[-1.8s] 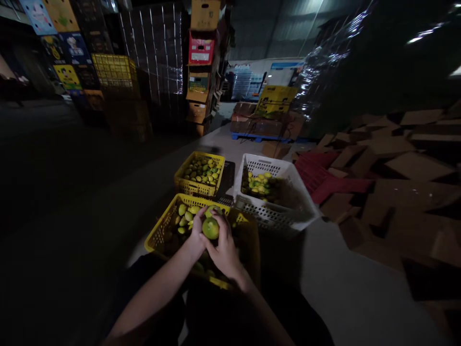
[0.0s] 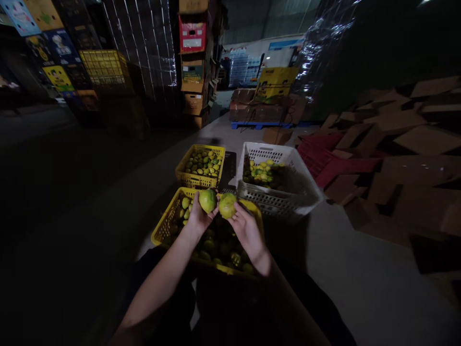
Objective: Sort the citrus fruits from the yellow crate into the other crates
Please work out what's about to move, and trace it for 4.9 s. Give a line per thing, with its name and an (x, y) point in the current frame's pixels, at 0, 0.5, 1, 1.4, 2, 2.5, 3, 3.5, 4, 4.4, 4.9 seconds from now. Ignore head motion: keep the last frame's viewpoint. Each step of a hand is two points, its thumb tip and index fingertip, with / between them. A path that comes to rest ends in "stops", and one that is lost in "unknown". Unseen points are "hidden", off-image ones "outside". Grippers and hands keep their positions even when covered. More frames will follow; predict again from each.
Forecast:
green citrus fruit: (207, 200) (211, 200) (211, 197) (212, 199) (213, 203) (210, 204) (210, 205) (210, 204) (207, 203) (205, 204) (200, 207)
yellow-green oval citrus fruit: (228, 206) (234, 207) (236, 206) (238, 208) (242, 215) (244, 213) (242, 213) (238, 211) (237, 209) (232, 209) (218, 207)
right hand: (233, 202)/(229, 201) (241, 199)/(230, 199) (243, 199)/(240, 199) (242, 198)/(240, 199) (245, 197)/(240, 203) (248, 199)/(245, 196) (248, 200)/(245, 197) (248, 201)/(242, 195) (250, 198)/(239, 189) (244, 198)/(236, 191) (204, 209)/(210, 193)

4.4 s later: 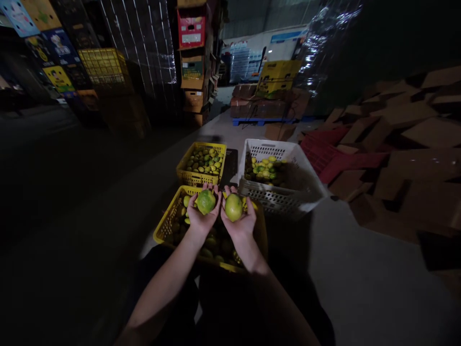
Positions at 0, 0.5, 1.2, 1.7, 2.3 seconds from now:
green citrus fruit: (206, 202) (201, 206) (200, 208) (235, 206) (232, 209)
yellow-green oval citrus fruit: (233, 207) (219, 205) (208, 204) (201, 203) (206, 207)
right hand: (245, 196)/(237, 189) (204, 207)/(210, 192) (196, 214)/(199, 199) (242, 196)/(237, 193) (239, 195)/(232, 196)

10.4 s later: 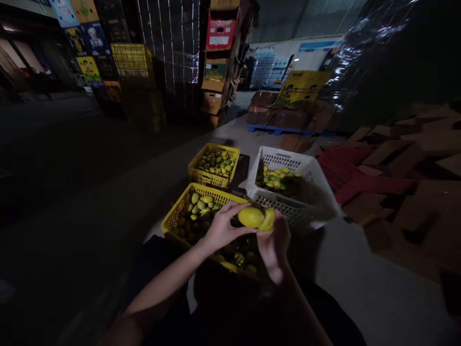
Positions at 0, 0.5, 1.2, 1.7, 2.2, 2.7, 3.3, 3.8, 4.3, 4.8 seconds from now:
large yellow citrus fruit: (267, 219) (266, 223) (254, 244) (257, 238) (255, 222) (250, 218) (253, 231) (248, 217) stops
smooth yellow citrus fruit: (251, 217) (249, 219) (239, 231) (243, 225) (231, 213) (226, 210) (222, 228) (219, 214) (215, 205) (218, 206)
left hand: (257, 233)/(251, 205) (258, 234)/(250, 211) (244, 225)/(244, 232) (247, 218)/(247, 226) (225, 204)/(235, 206) (220, 203)/(233, 206) (228, 209)/(231, 226) (216, 203)/(225, 204) (214, 195)/(223, 201) (213, 194)/(223, 198)
right hand: (274, 210)/(265, 209) (270, 210)/(264, 213) (252, 235)/(250, 234) (260, 220)/(256, 225) (258, 208)/(255, 210) (253, 209)/(251, 208) (252, 215)/(245, 223) (251, 206)/(246, 205) stops

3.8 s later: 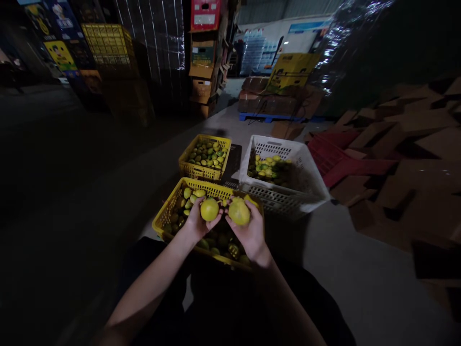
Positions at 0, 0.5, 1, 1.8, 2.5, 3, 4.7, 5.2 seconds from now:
large yellow citrus fruit: (239, 211) (240, 209) (238, 208) (235, 210) (233, 211) (239, 218) (246, 236) (273, 176)
smooth yellow citrus fruit: (210, 210) (205, 201) (208, 202) (209, 207) (208, 204) (220, 203) hidden hidden
left hand: (206, 198)/(216, 199) (204, 190)/(213, 196) (202, 189)/(214, 193) (207, 198)/(217, 197) (203, 196)/(214, 199) (217, 204)/(220, 189) (192, 249)/(188, 245) unknown

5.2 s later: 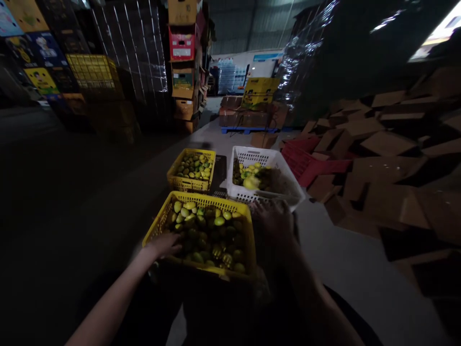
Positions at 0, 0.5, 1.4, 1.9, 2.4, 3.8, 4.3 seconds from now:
small yellow-green citrus fruit: hidden hidden hidden hidden (175, 219) (185, 210) (196, 200)
right hand: (266, 200)/(257, 197) (248, 224)/(239, 214) (263, 211)/(257, 206) (261, 211)/(259, 207) (251, 224)/(246, 222) unknown

